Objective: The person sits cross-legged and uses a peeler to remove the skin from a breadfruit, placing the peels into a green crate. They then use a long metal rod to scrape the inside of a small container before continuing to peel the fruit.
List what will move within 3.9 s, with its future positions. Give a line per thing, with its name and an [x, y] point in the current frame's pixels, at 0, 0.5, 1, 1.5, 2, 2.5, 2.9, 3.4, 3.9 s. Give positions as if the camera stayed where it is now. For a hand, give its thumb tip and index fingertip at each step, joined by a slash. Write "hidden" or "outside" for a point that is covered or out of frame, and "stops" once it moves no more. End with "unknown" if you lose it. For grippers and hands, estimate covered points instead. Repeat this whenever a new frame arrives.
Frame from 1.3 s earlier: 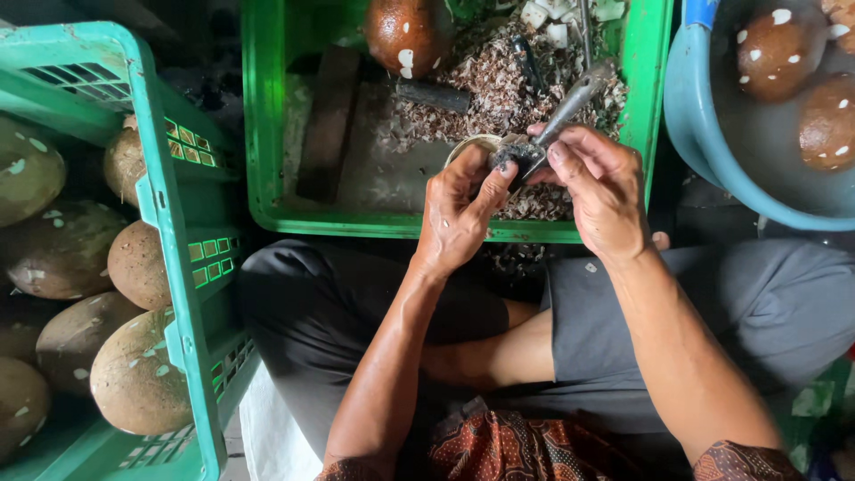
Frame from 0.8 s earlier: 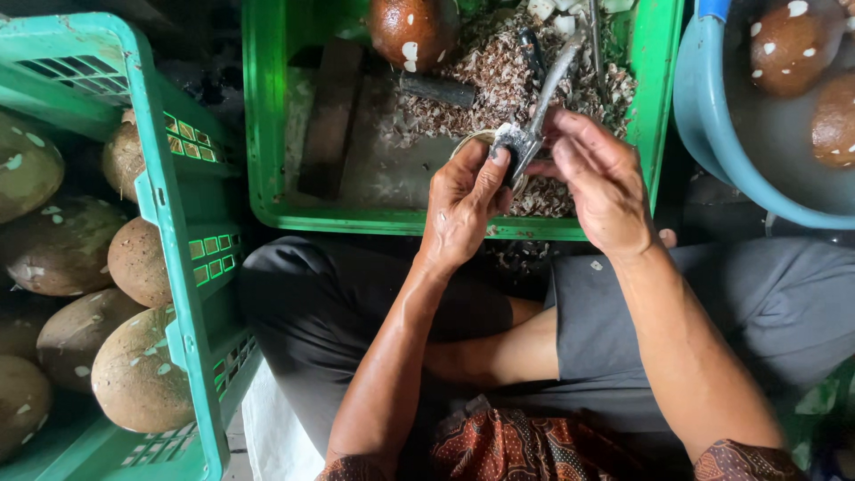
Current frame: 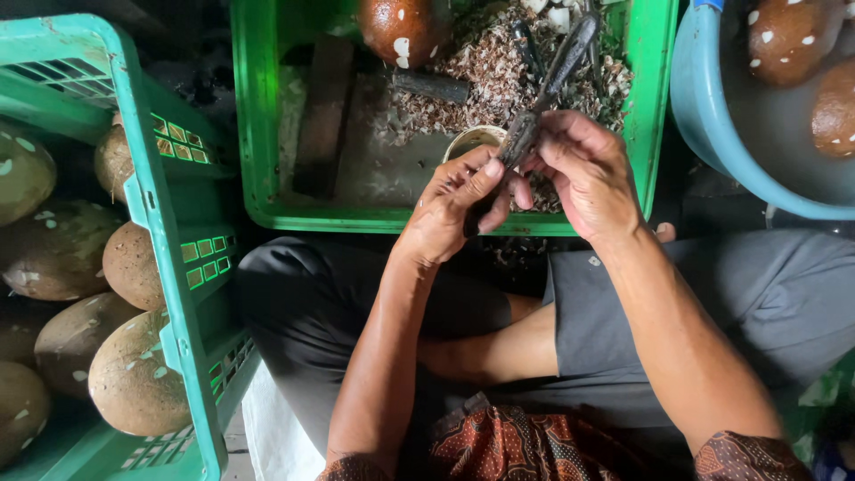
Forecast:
metal peeler: [545, 96] [542, 99] [542, 102] [543, 102] [534, 94] [533, 89] [535, 96] [553, 171] [587, 185]
small black-handled knife: [486, 200] [486, 196] [484, 200] [489, 202] [484, 194] [486, 193] [486, 194] [503, 182] [516, 202]
left hand: [500, 162]/[525, 164] [493, 163]/[515, 178] [492, 170]/[510, 165] [495, 170]/[510, 172] [487, 164]/[506, 169] [489, 161]/[507, 163] [492, 162]/[502, 170] [507, 180]/[484, 201] [512, 211]/[490, 230]
right hand: [537, 140]/[535, 131] [536, 140]/[539, 133] [543, 140]/[549, 131] [544, 143]/[543, 132] [533, 140]/[544, 123] [530, 143]/[546, 117] [520, 160]/[550, 121] [523, 181]/[523, 135] [547, 185]/[549, 183]

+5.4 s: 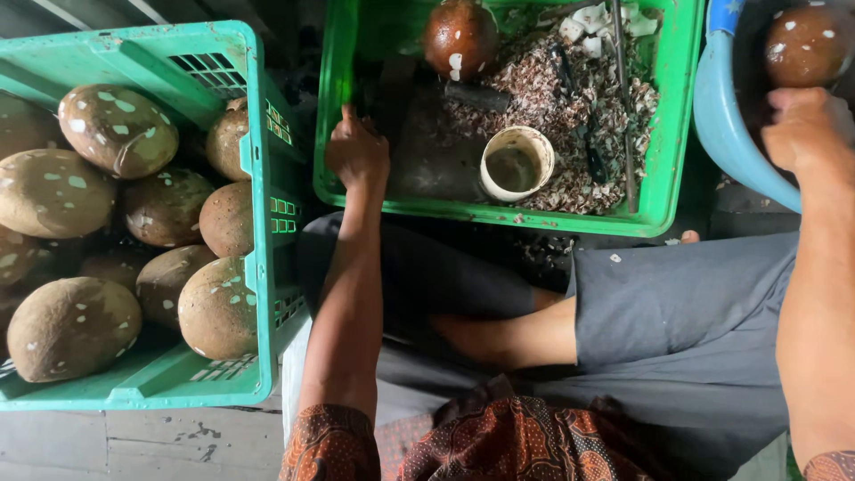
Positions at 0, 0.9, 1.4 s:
metal peeler: hidden [785, 80] [779, 99]
brown rectangular sharpening stone: [393, 107] [402, 106] [442, 101]
left hand: [364, 123]/[353, 114] [405, 140]/[372, 115] [422, 147]/[390, 114]
right hand: [775, 129]/[769, 100] [770, 95]/[781, 76] [762, 109]/[769, 97]

